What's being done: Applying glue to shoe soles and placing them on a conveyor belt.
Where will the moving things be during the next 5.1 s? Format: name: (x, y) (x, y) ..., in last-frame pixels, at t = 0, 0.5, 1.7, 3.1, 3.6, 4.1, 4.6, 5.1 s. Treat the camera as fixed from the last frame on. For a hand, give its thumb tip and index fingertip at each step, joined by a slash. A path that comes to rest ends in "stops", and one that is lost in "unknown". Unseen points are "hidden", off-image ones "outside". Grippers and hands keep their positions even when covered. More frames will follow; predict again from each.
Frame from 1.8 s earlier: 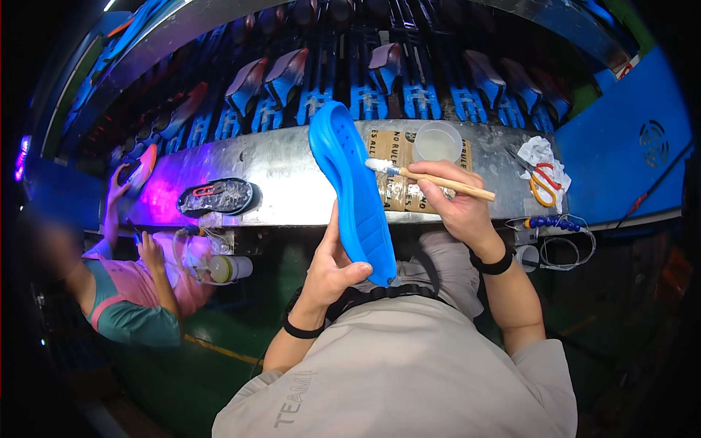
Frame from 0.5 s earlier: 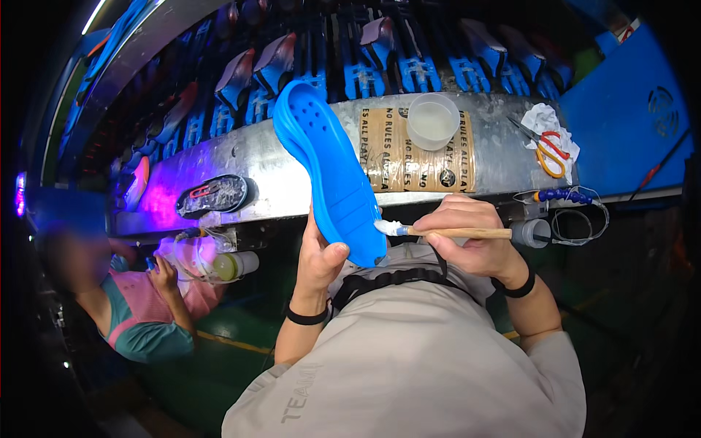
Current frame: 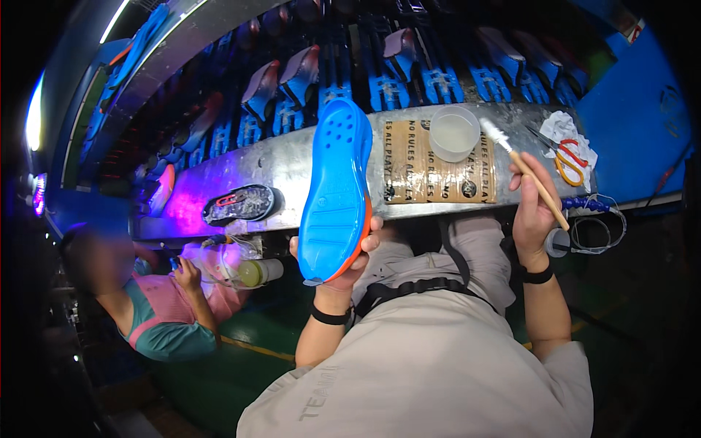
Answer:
wooden-handled glue brush: (526, 172) (516, 160) (505, 170) (509, 137) (459, 166) (446, 197) (443, 189) (442, 223)
blue shoe sole: (336, 192) (325, 187) outside stops
blue shoe sole: hidden hidden (142, 42) (362, 240) (370, 226) (364, 229) (361, 229) (357, 227)
left hand: (286, 240)/(358, 196) (274, 236)/(345, 198) (136, 69)/(121, 83) (350, 269)/(389, 221) (359, 256)/(381, 218) (348, 262)/(377, 222) (347, 267)/(375, 225) (350, 272)/(370, 223)
right hand: (524, 178)/(519, 156) (512, 161)/(511, 145) (502, 171)/(499, 158) (488, 130)/(483, 123) (448, 169)/(439, 157) (433, 203)/(422, 197) (428, 197)/(420, 188) (426, 233)/(419, 228)

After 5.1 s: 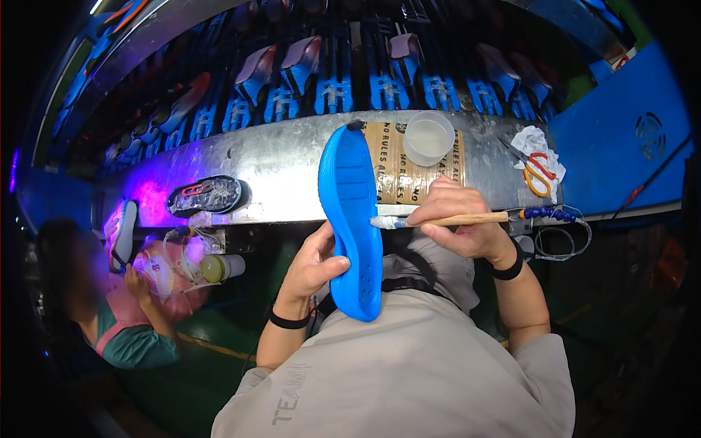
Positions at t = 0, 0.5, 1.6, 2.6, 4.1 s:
wooden-handled glue brush: (440, 220) (443, 237) (488, 174) (488, 174) (421, 182)
blue shoe sole: (350, 220) (343, 214) outside stops
blue shoe sole: hidden hidden hidden (58, 112) (344, 231)
left hand: (349, 263)/(362, 217) (337, 246)/(353, 210) outside (43, 156)/(42, 179) (332, 252)/(349, 214)
right hand: (424, 229)/(419, 224) (428, 246)/(420, 243) (484, 173)/(480, 162) (484, 172)/(481, 162) (407, 191)/(399, 179)

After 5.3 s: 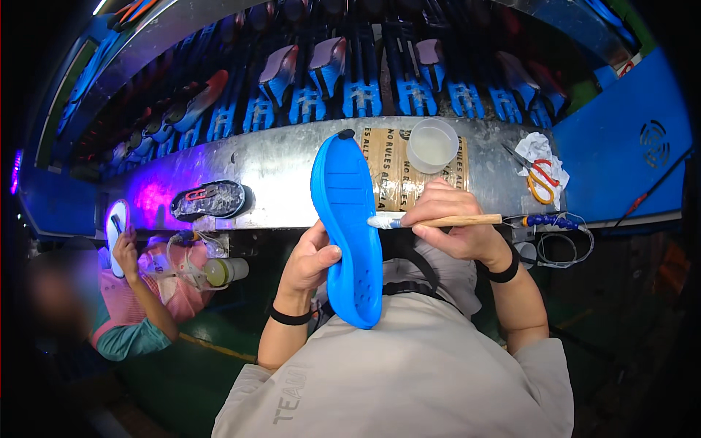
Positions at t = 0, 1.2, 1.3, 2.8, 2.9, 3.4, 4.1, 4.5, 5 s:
wooden-handled glue brush: (435, 221) (506, 189) (503, 187) (475, 147) (480, 148) (434, 186) (391, 186) (402, 213) (408, 239)
blue shoe sole: (347, 229) outside outside hidden hidden hidden hidden hidden hidden
blue shoe sole: hidden hidden hidden (171, 62) (213, 127) (299, 202) (322, 204) (323, 206) (302, 197)
left hand: (339, 249)/(353, 213) outside unknown
right hand: (418, 229)/(412, 224) (500, 189)/(496, 174) (500, 188)/(495, 174) (457, 148)/(453, 144) (463, 147)/(458, 141) (420, 190)/(414, 181) (376, 190)/(369, 178) (385, 216)/(379, 208) (390, 244)/(383, 240)

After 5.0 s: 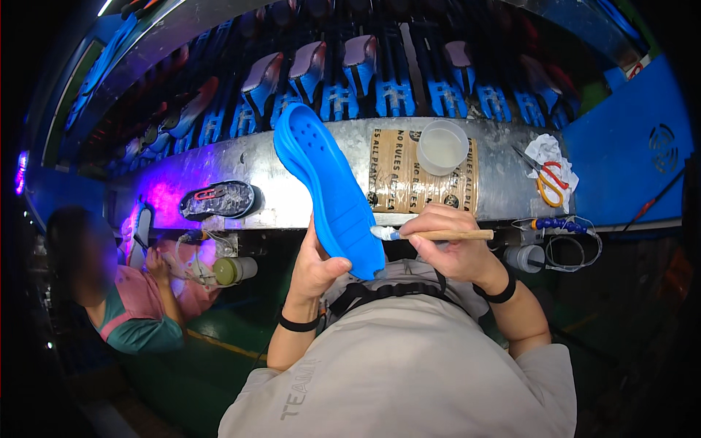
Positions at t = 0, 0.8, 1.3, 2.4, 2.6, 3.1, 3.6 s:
wooden-handled glue brush: (433, 234) (459, 221) (513, 192) (495, 193) (498, 192) (518, 177) (467, 143)
blue shoe sole: (330, 192) (312, 186) (317, 135) hidden hidden hidden hidden
blue shoe sole: hidden hidden hidden outside (128, 8) (172, 9) (322, 204)
left hand: (350, 264)/(338, 197) (334, 270)/(345, 195) (241, 209)/(327, 140) (158, 11)/(159, 3) (137, 1)/(133, 14) (158, 60)/(172, 52) (288, 230)/(329, 207)
right hand: (415, 239)/(408, 235) (446, 226)/(436, 215) (508, 184)/(505, 171) (493, 193)/(493, 180) (494, 188)/(493, 177) (507, 171)/(504, 160) (454, 147)/(452, 148)

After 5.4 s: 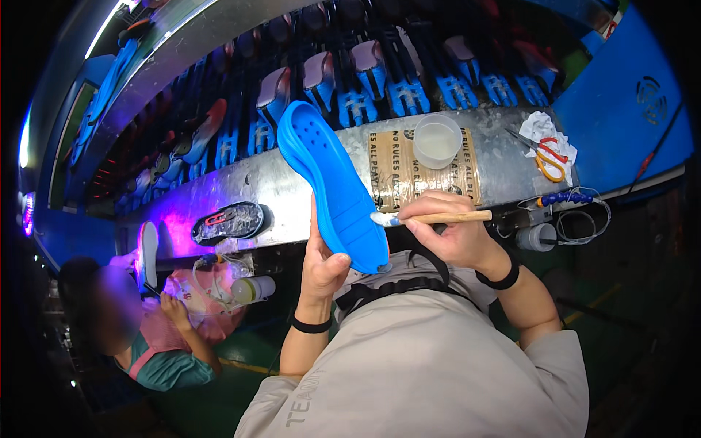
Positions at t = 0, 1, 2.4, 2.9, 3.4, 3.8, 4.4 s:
wooden-handled glue brush: (432, 218) (504, 174) (500, 174) (498, 172) (499, 167) (493, 142) (474, 144)
blue shoe sole: (333, 187) (305, 183) hidden hidden hidden hidden hidden
blue shoe sole: hidden hidden (112, 81) (111, 79) (104, 68) (303, 228) (349, 233)
left hand: (349, 256)/(326, 191) (325, 263)/(329, 197) (109, 111)/(98, 120) (108, 103)/(109, 112) (65, 142)/(58, 144) (229, 171)/(238, 158) (341, 258)/(352, 221)
right hand: (412, 223)/(407, 218) (496, 177)/(485, 163) (492, 171)/(488, 163) (488, 166)/(485, 159) (492, 165)/(488, 157) (481, 139)/(476, 134) (458, 142)/(456, 136)

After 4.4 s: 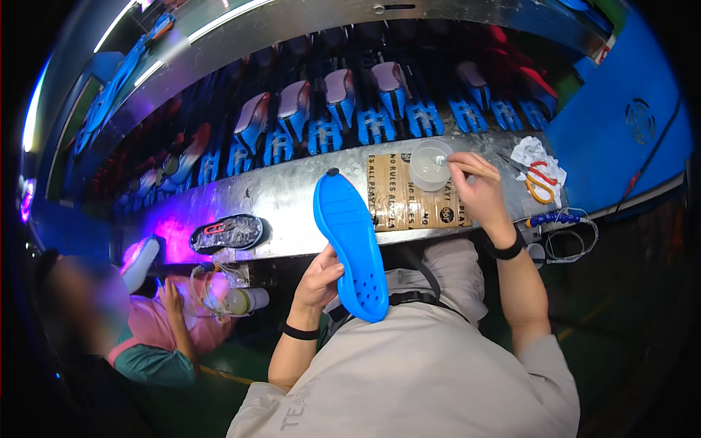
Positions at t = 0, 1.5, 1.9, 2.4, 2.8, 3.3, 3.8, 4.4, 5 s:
wooden-handled glue brush: (468, 168) (424, 244) (434, 236) (425, 195) (431, 183) (496, 189) (490, 184) (486, 189) (490, 192)
blue shoe sole: (350, 245) (345, 235) (344, 234) (349, 245) (345, 247) (315, 230) (286, 217) (207, 22) outside
left hand: (342, 267)/(353, 235) (340, 262)/(347, 223) (338, 259)/(345, 222) (335, 270)/(351, 234) (324, 260)/(350, 236) (289, 242)/(326, 224) (245, 250)/(303, 221) (135, 62)/(242, 23) (238, 9)/outside
right hand: (453, 165)/(451, 160) (408, 252)/(402, 246) (417, 247)/(407, 242) (409, 202)/(401, 195) (417, 185)/(407, 178) (491, 184)/(490, 174) (485, 179)/(483, 169) (480, 185)/(479, 176) (484, 185)/(483, 176)

